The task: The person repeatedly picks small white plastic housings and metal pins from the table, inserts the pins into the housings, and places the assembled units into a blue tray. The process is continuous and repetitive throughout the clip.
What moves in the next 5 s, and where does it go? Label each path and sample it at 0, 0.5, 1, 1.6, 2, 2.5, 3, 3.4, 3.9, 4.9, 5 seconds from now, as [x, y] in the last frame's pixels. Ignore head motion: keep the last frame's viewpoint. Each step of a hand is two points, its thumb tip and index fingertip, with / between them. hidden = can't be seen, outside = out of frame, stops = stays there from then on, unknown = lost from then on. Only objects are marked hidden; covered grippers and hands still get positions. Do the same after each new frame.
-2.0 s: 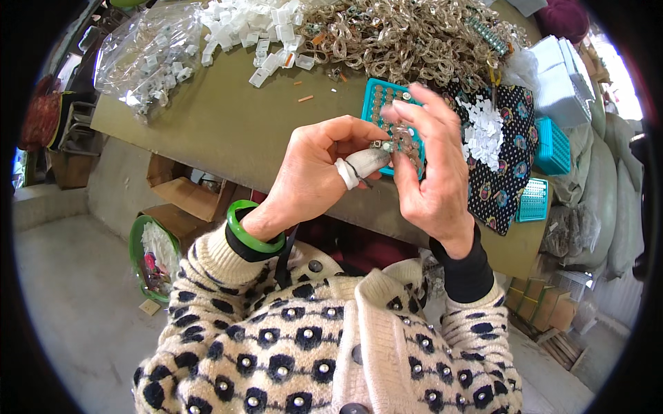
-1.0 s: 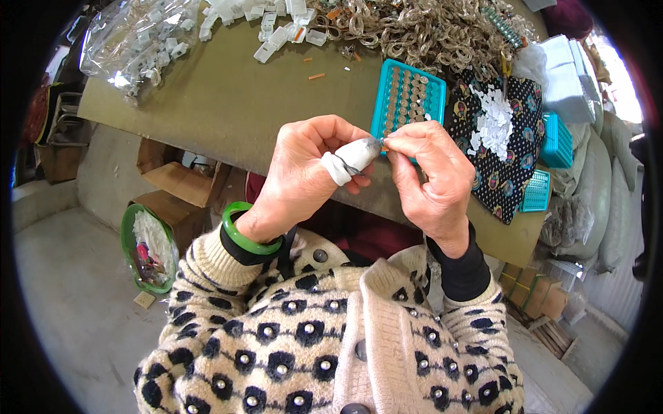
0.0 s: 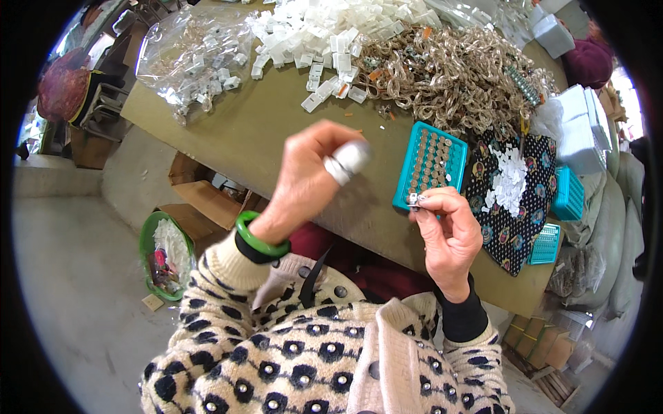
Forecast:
white hinged plastic housing: [314, 100] [361, 140] [393, 168] [394, 173] [393, 181] [387, 179] [396, 180] [396, 178] [413, 201] [386, 181] [394, 175]
coiled wire with small circuit board: [415, 202] [411, 208] [415, 211] [417, 240] [419, 246] [412, 239] [406, 232] [400, 233] [394, 228] [382, 217] [385, 214]
left hand: [361, 153]/[360, 142] [341, 140]/[349, 133] [392, 190]/[399, 163] [380, 192]/[391, 165] [382, 206]/[384, 178] [387, 203]/[386, 179] [387, 187]/[401, 175] [392, 188]/[401, 162] [400, 216]/[402, 204] [388, 189]/[389, 180] [390, 189]/[395, 175]
right hand: [417, 208]/[423, 203] [414, 213]/[416, 210] [409, 214]/[413, 209] [416, 199]/[420, 192] [411, 203]/[411, 199] [412, 209]/[407, 202] [412, 204]/[420, 201] [408, 208]/[423, 200] [410, 214]/[411, 196] [461, 148]/[461, 148] [459, 149]/[458, 148]

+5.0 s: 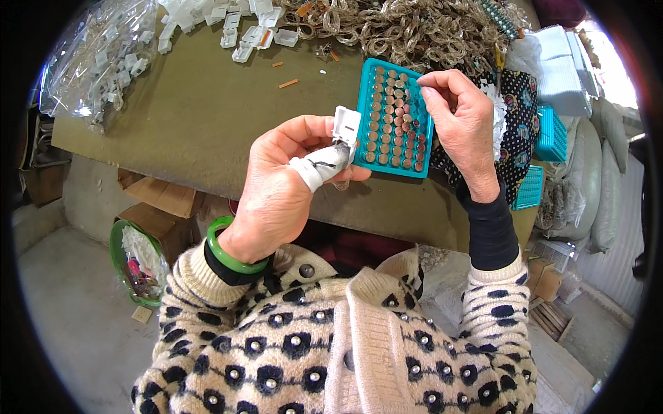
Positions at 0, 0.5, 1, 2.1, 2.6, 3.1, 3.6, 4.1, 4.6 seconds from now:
white hinged plastic housing: [345, 132] [354, 129] [355, 129] [358, 146] [372, 127] [375, 132] [371, 149] [366, 161] [374, 171]
coiled wire with small circuit board: [341, 184] hidden hidden hidden [373, 180] [379, 176] [373, 190] [376, 201] [380, 211]
silver button cell battery: hidden hidden hidden hidden [404, 116] [390, 141] [370, 162] [370, 171] [370, 180]
left hand: [342, 152]/[347, 132] [346, 149]/[350, 119] [349, 151]/[352, 119] [356, 169]/[353, 150] [348, 145]/[364, 117] [354, 148]/[365, 126] [350, 168]/[359, 146] [343, 181]/[353, 162] [346, 177]/[360, 165]
right hand: [426, 88]/[425, 87] [414, 91]/[410, 86] [417, 103]/[418, 98] [382, 171]/[380, 150] [415, 111]/[418, 106] [396, 143]/[404, 136] [376, 164]/[382, 156] [368, 176]/[365, 119] [390, 158]/[398, 144]

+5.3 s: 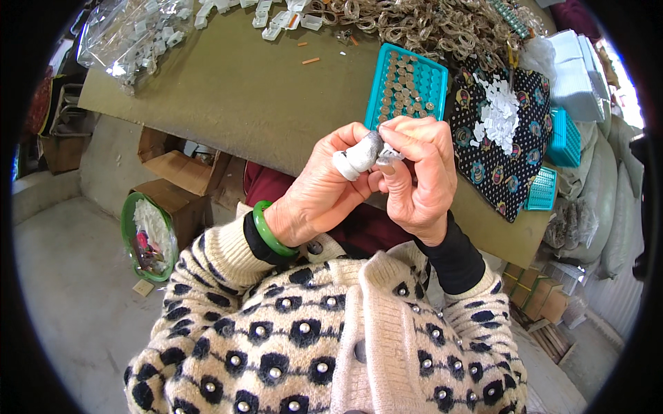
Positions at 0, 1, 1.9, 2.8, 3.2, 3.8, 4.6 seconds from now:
white hinged plastic housing: [388, 154] [376, 151] [393, 162] [392, 170] hidden hidden [336, 117]
coiled wire with small circuit board: hidden [388, 168] hidden hidden [349, 169] [352, 172] hidden
coiled wire with small circuit board: hidden hidden hidden hidden hidden [496, 21] [412, 132]
left hand: [364, 143]/[375, 136] [363, 151]/[371, 134] [373, 152]/[388, 140] [381, 161]/[388, 154] [357, 124]/[364, 117] [358, 134]/[370, 124] [380, 132]/[385, 108]
right hand: [376, 155]/[384, 130] [475, 149]/[474, 141] [409, 160]/[412, 156] [405, 169]/[404, 166] [473, 47]/[485, 56] [514, 29]/[511, 31] [419, 129]/[422, 97]

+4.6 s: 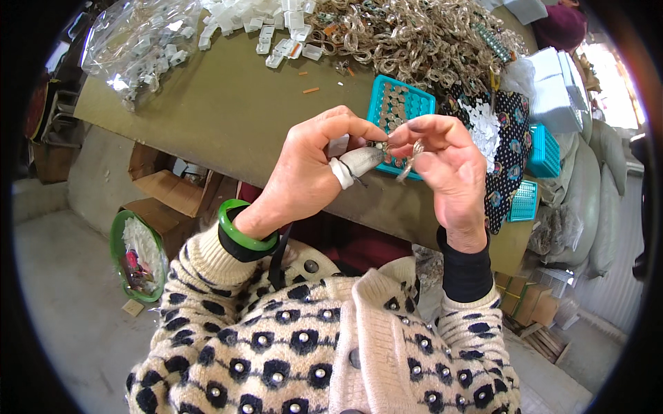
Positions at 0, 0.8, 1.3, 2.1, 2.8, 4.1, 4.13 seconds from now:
white hinged plastic housing: [338, 146] hidden hidden hidden hidden [362, 147] [363, 147]
white hinged plastic housing: [278, 55] [278, 55] [278, 55] [283, 74] [288, 95] [398, 130] [398, 131]
coiled wire with small circuit board: [406, 159] [388, 174] [381, 186] [350, 167] [355, 159] [397, 149] [397, 148]
left hand: [377, 159]/[382, 138] [360, 160]/[370, 164] [361, 179]/[370, 192] [269, 64]/[267, 57] [278, 106]/[289, 93] [389, 162]/[389, 128] [389, 161]/[388, 129]
right hand: [413, 157]/[415, 127] [393, 175]/[396, 174] [396, 198]/[404, 195] [361, 174]/[358, 166] [370, 169]/[365, 158] [406, 163]/[409, 160] [405, 164]/[408, 160]

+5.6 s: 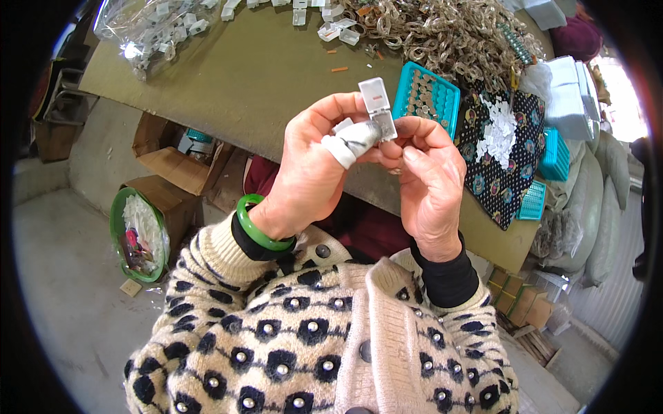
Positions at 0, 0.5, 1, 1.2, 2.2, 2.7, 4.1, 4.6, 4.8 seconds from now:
white hinged plastic housing: [343, 126] [338, 141] [368, 148] [372, 142] [371, 150] [365, 152] hidden [363, 153] hidden
white hinged plastic housing: [378, 110] [376, 130] [392, 146] [394, 140] [410, 139] [403, 147] [413, 135] [409, 142] [405, 140]
coiled wire with small circuit board: [395, 170] [370, 189] [371, 193] [372, 182] [385, 192] hidden [393, 193] [393, 193] [388, 192]
left hand: [374, 126]/[377, 103] [362, 142]/[373, 128] [392, 152]/[396, 145] [392, 148]/[399, 137] [405, 160]/[405, 138] [398, 161]/[396, 147] [393, 144]/[403, 131] [391, 154]/[400, 144] [381, 145]/[391, 136]
right hand: [404, 143]/[401, 124] [437, 133]/[440, 125] [448, 126]/[452, 122] [455, 137]/[455, 128] [417, 160]/[419, 147] [433, 148]/[435, 138] [415, 150]/[424, 144] [415, 147]/[410, 118] [416, 136]/[414, 110]

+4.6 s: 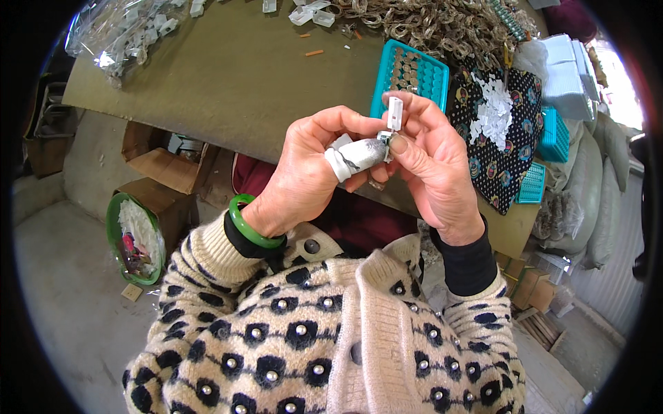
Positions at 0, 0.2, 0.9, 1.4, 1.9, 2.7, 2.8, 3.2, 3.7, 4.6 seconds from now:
white hinged plastic housing: [342, 141] hidden hidden hidden [370, 152] [353, 145] hidden hidden hidden hidden
white hinged plastic housing: [392, 125] [387, 123] [386, 133] [389, 154] [395, 160] [392, 155] [392, 151] [386, 146] [388, 154] [406, 153]
left hand: [373, 140]/[382, 129] [360, 132]/[372, 121] [361, 133]/[369, 122] [367, 142]/[373, 140] [377, 154]/[388, 138] [373, 143]/[388, 129] [369, 137]/[389, 126] [369, 132]/[385, 130] [372, 139]/[382, 139] [389, 136]/[402, 138]
right hand: [398, 131]/[393, 99] [399, 119]/[397, 90] [387, 137]/[385, 118] [376, 154]/[387, 128] [474, 140]/[480, 139] [419, 153]/[417, 145] [415, 149]/[411, 142] [409, 147]/[408, 133] [406, 156]/[409, 147] [426, 152]/[430, 149]

